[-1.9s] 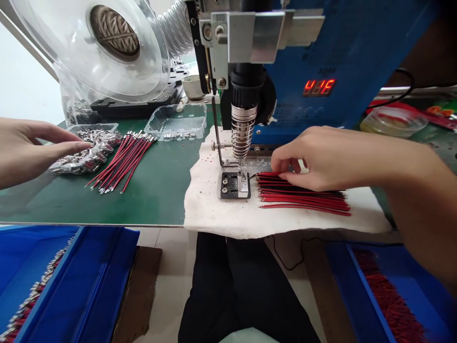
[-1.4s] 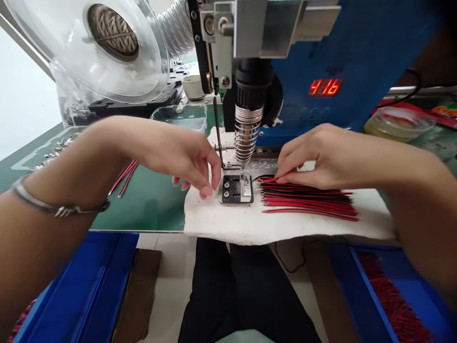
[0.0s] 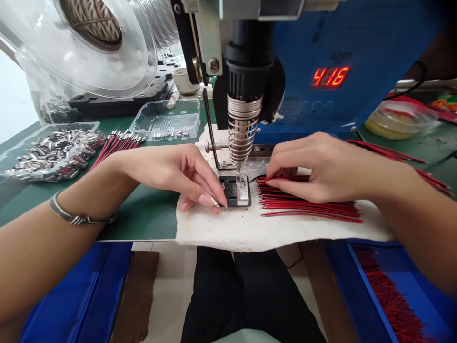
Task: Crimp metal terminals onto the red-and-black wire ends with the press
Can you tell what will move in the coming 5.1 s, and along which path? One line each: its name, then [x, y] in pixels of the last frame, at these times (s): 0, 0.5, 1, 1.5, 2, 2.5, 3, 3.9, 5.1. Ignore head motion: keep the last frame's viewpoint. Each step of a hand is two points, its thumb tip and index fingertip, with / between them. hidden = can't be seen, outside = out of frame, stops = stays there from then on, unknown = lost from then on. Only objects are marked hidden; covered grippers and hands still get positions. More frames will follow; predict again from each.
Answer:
small metal connector terminal: [215, 202] [217, 191] [223, 187] [228, 176] [233, 175] [234, 177] [234, 176] [235, 175] hidden
red-and-black wire: [287, 177] [287, 177] [281, 176] [283, 176] [283, 174] [274, 174] stops
left hand: [222, 212]/[230, 211] [222, 210]/[215, 195] [231, 210]/[223, 201] [247, 195]/[215, 193] [248, 189]/[211, 196] [250, 192]/[213, 196] [252, 189]/[209, 195] [239, 187]/[213, 188] [245, 188]/[215, 189]
right hand: [270, 180]/[272, 189] [267, 179]/[270, 188] [265, 177]/[263, 187] [265, 179]/[259, 192] [256, 173]/[251, 185] [245, 177]/[241, 191] [247, 174]/[246, 184] stops

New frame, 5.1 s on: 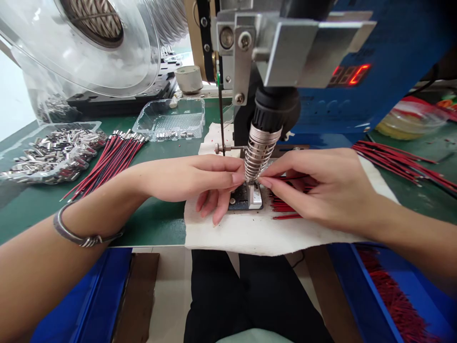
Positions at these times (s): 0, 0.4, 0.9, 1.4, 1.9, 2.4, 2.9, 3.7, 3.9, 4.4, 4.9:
left hand: [258, 190]/[226, 192] [257, 191]/[234, 196] [259, 190]/[227, 193] [254, 189]/[223, 195] [259, 192]/[223, 195] [264, 199]/[226, 207] [236, 173]/[189, 185] [242, 175]/[207, 163] [244, 170]/[205, 163] [242, 172]/[204, 163] [241, 170]/[200, 163]

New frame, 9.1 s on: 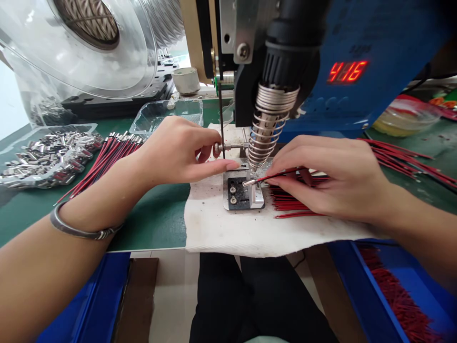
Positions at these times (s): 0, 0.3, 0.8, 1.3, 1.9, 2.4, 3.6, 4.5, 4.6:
small metal connector terminal: [248, 183] [251, 184] [254, 183] [248, 181] [247, 178] [249, 171] [250, 171] [249, 177] [249, 178]
right hand: [267, 173]/[266, 186] [271, 171]/[268, 185] [270, 173]/[271, 184] [269, 173]/[265, 185] [268, 172]/[264, 182] [271, 167]/[267, 178] [274, 165]/[266, 177] [275, 170]/[265, 183] [274, 169]/[265, 183]

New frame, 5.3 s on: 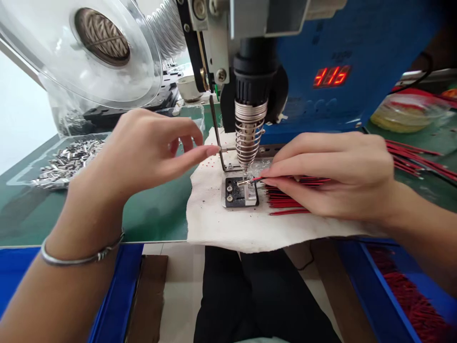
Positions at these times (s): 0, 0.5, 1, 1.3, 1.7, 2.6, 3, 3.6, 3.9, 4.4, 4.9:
small metal connector terminal: [243, 183] [254, 213] [145, 147] [156, 145] hidden hidden hidden hidden hidden hidden hidden
red-and-black wire: [278, 177] [301, 217] [171, 210] [150, 191] [131, 194] hidden hidden hidden hidden hidden hidden
small metal connector terminal: hidden hidden hidden hidden hidden hidden hidden hidden hidden [215, 190] [225, 190]
red-and-black wire: hidden hidden [289, 174] [289, 174] [289, 174] [287, 169] [285, 169] [290, 173] [283, 174] [280, 174] [279, 173]
left hand: [222, 149]/[195, 161] [287, 228]/[294, 256] [172, 203]/[183, 208] [148, 171]/[144, 185] [147, 168]/[134, 183] [85, 167]/[74, 164] unknown
right hand: [264, 174]/[263, 185] [278, 207]/[288, 222] [285, 175]/[294, 185] [276, 174]/[277, 177] [276, 173]/[277, 184] [281, 163]/[272, 171] [277, 168]/[270, 177] [272, 172]/[271, 185] [268, 172]/[258, 183] [259, 175]/[258, 186] [261, 175]/[254, 184]

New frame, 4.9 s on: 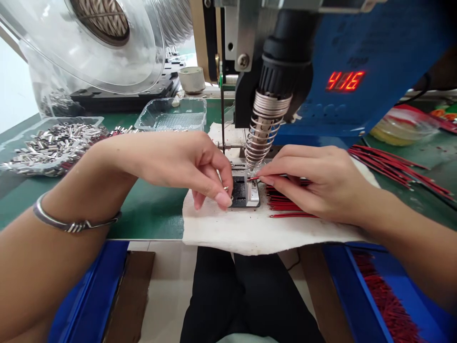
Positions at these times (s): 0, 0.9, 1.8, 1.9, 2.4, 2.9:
small metal connector terminal: [226, 189] [249, 175] stops
left hand: [231, 202]/[222, 203] [266, 188]/[223, 206] [259, 199]/[225, 211] [265, 196]/[226, 208] [267, 196]/[218, 197] [259, 193]/[220, 200]

